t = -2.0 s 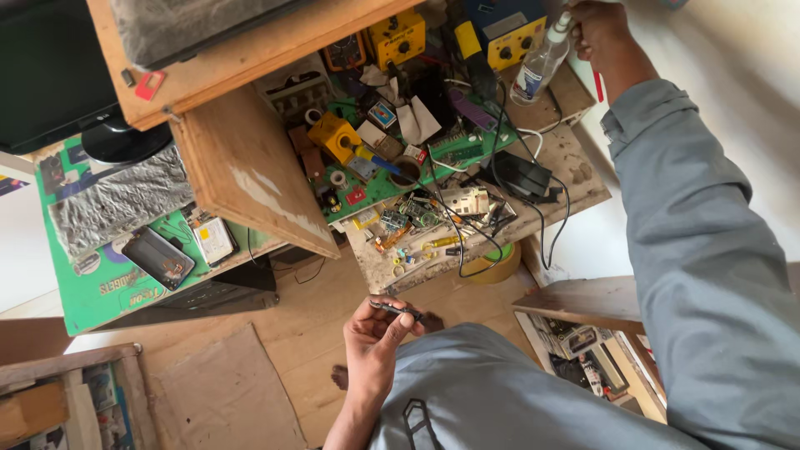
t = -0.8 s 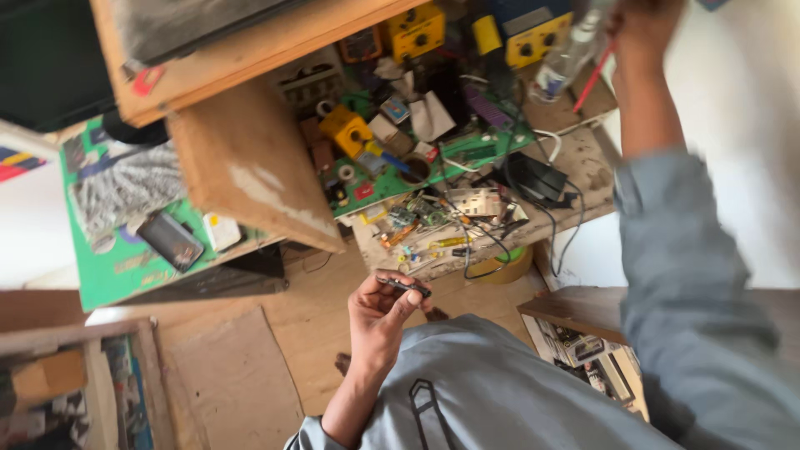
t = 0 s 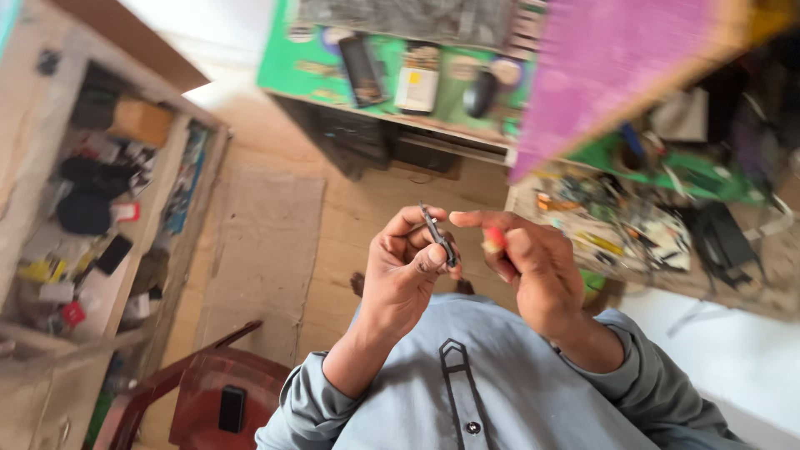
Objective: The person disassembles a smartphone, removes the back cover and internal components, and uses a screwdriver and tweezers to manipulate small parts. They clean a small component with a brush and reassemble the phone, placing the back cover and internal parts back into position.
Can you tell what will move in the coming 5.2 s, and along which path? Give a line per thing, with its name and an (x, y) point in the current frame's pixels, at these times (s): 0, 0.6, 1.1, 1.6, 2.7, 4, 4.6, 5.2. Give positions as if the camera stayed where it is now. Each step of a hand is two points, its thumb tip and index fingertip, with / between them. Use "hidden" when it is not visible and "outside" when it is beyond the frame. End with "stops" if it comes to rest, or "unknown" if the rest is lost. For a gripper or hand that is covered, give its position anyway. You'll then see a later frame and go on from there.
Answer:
red toothbrush: (499, 250) (180, 322) (160, 414) (148, 323) outside outside hidden hidden
small black phone component: (439, 236) (172, 318) (133, 409) (141, 326) outside hidden outside outside
left hand: (439, 252)/(441, 217) (157, 341)/(177, 310) (117, 437)/(142, 387) (139, 335)/(101, 310) outside unknown
right hand: (523, 237)/(474, 223) (202, 322)/(225, 318) (166, 413)/(179, 404) (173, 314)/(186, 287) outside unknown

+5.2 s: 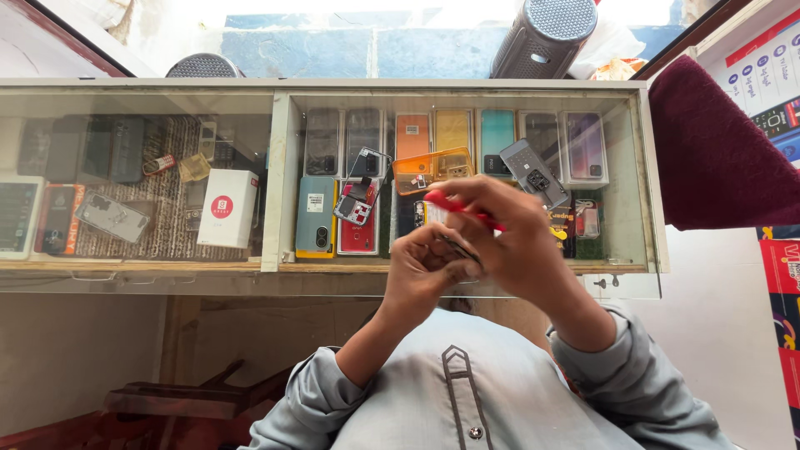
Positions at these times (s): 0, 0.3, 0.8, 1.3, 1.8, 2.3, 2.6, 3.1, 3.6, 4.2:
red toothbrush: (460, 207) (458, 219) (484, 258) (508, 247) (505, 263) (510, 254) (491, 239) (465, 242) (500, 205) (522, 227)
small black phone component: (460, 251) (460, 249) (459, 244) (471, 265) (474, 268) (474, 245) (465, 254) (462, 269) (455, 273) (439, 266)
left hand: (474, 264)/(464, 244) (476, 276)/(483, 251) (453, 248)/(458, 235) (458, 265)/(472, 259) (460, 255)/(480, 267) (462, 237)/(466, 229) (452, 234)/(462, 234) (450, 248)/(469, 245) (451, 255)/(461, 258) (434, 261)/(442, 259)
right hand: (451, 208)/(442, 183) (456, 215)/(447, 196) (491, 251)/(492, 242) (489, 260)/(492, 231) (487, 264)/(484, 256) (498, 232)/(485, 230) (497, 234)/(499, 227) (482, 233)/(491, 236) (507, 208)/(509, 209) (513, 229)/(519, 229)

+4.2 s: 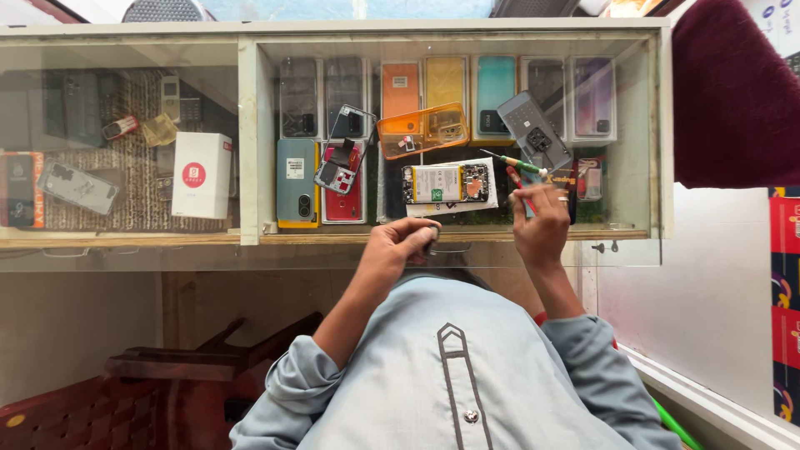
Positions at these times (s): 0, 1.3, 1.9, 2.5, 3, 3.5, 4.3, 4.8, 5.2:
red toothbrush: (522, 193) (523, 184) (523, 184) (523, 184) (523, 184) (528, 193) (576, 166) (483, 202) (479, 196)
small black phone component: (431, 240) (377, 225) (352, 203) (325, 179) (338, 177) stops
opened smartphone with exposed battery: (445, 183) (439, 178) (482, 160) (498, 183) (454, 187) (458, 234) (475, 279) (483, 284) (482, 277)
left hand: (428, 233)/(436, 230) (376, 214)/(379, 210) (371, 195)/(370, 188) (335, 166)/(330, 164) (435, 169)/(443, 136) (433, 182)/(468, 160) (455, 212)/(496, 202) (461, 223)/(488, 226) (460, 225)/(484, 223)
right hand: (513, 195)/(519, 195) (453, 206)/(444, 154) (492, 188)/(518, 119) (500, 213)/(541, 145) (446, 217)/(504, 151) (532, 208)/(545, 201) (571, 181)/(567, 177) (498, 206)/(511, 211) (494, 203)/(506, 213)

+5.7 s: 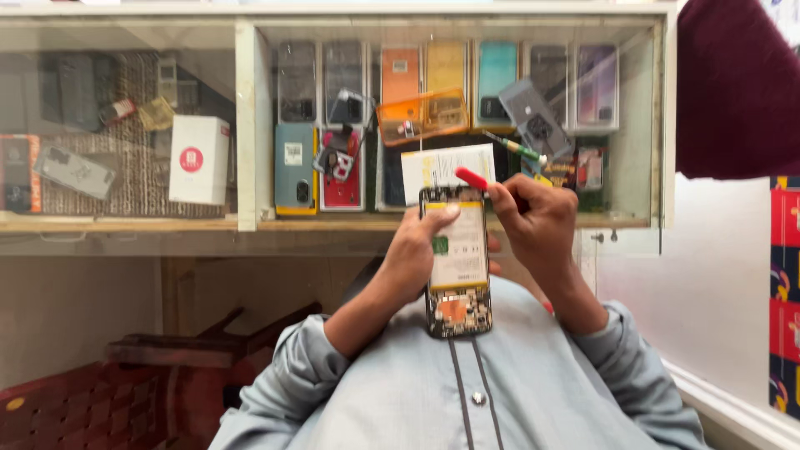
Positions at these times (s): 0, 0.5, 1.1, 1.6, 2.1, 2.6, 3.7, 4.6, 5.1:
red toothbrush: (475, 180) (474, 195) (498, 180) (507, 194) (488, 199) (482, 204) (468, 229) hidden (460, 221)
opened smartphone with exposed battery: (455, 261) (457, 268) (451, 263) (461, 213) (457, 220) (455, 224) (447, 238) (442, 221) (441, 235)
left hand: (448, 213)/(477, 207) (450, 213)/(467, 207) (450, 207)/(478, 205) (465, 221)/(479, 166) (463, 227)/(475, 178) (461, 229)/(476, 179) (457, 231)/(471, 191) (453, 226)/(463, 183) (457, 225)/(468, 177)
right hand: (490, 186)/(499, 204) (485, 193)/(490, 206) (508, 181)/(506, 204) (518, 198)/(509, 217) (503, 200)/(505, 218) (499, 202)/(506, 217) (488, 214)/(499, 238) (510, 177)/(516, 209) (477, 208)/(488, 226)

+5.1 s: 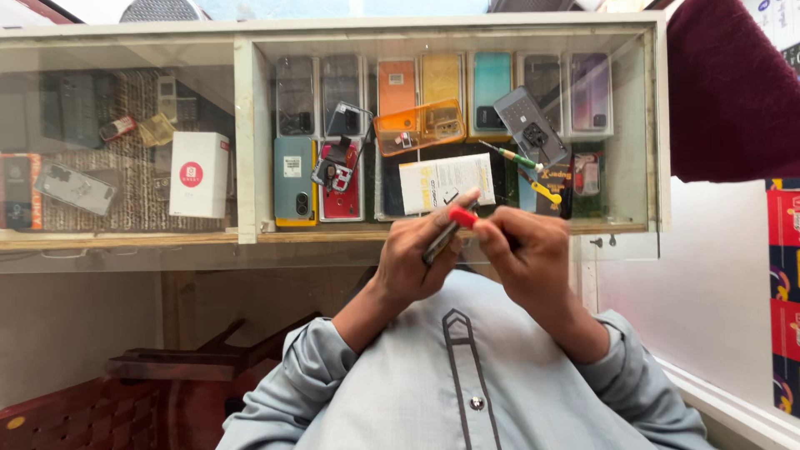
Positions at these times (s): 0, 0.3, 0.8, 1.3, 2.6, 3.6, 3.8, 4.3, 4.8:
red toothbrush: (465, 217) (479, 175) (507, 173) (499, 181) stops
opened smartphone with exposed battery: (442, 240) (440, 213) (423, 246) (439, 275) (446, 311) stops
yellow-handled pry blade: (545, 193) (545, 193) (545, 193) hidden (489, 229) stops
left hand: (457, 230)/(467, 184) (452, 220)/(459, 179) (409, 199)/(442, 178) (425, 213)/(466, 189) (452, 247)/(488, 247) (457, 252)/(489, 251) (457, 253)/(491, 250) (456, 253)/(490, 251) (459, 254)/(490, 257)
right hand: (477, 213)/(488, 231) (499, 188)/(503, 208) (507, 188)/(511, 175) (524, 176)/(531, 174) (503, 229)/(487, 227) (500, 231)/(485, 230) (502, 230)/(486, 230) (503, 228)/(489, 231) (508, 226)/(490, 229)

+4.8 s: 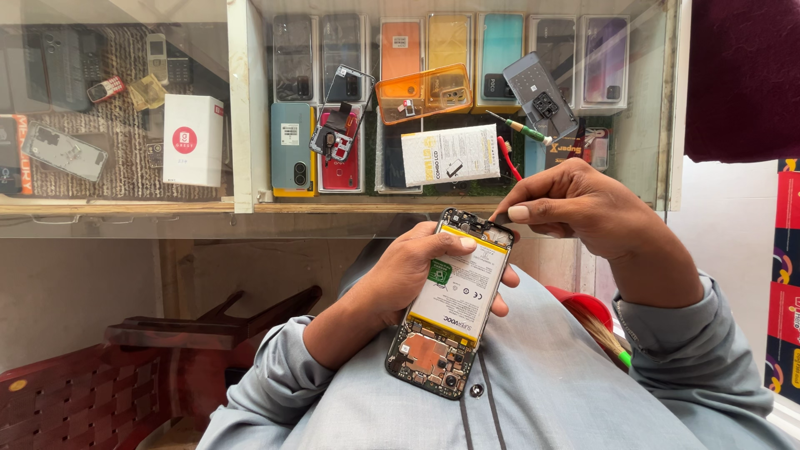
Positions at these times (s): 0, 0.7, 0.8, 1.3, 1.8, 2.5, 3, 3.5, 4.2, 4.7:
opened smartphone with exposed battery: (450, 304) (451, 303) (451, 302) (449, 301) (424, 272) (442, 275) (448, 252) (449, 257) stops
green precision screwdriver: (522, 127) (522, 127) (522, 127) (522, 127) (522, 127) (525, 109) (518, 210) (510, 233) (498, 238) (504, 244)
yellow-handled pry blade: (502, 217) (500, 217) (501, 217) (506, 217) (561, 172) (566, 179) (573, 186) stops
left hand: (465, 240)/(498, 244) (465, 240)/(499, 240) (466, 239)/(499, 239) (462, 237)/(497, 237) (423, 211)/(469, 195) (431, 213)/(474, 198) (424, 200)/(455, 175) (433, 211)/(453, 177) (441, 215)/(459, 181) (439, 218)/(458, 181)
right hand: (518, 210)/(499, 213) (511, 214)/(498, 219) (513, 214)/(500, 219) (521, 214)/(505, 217) (552, 168)/(550, 158) (520, 114)/(529, 110) (497, 230)/(494, 203) (484, 232)/(486, 202) (488, 233)/(495, 208) (490, 235)/(492, 209)

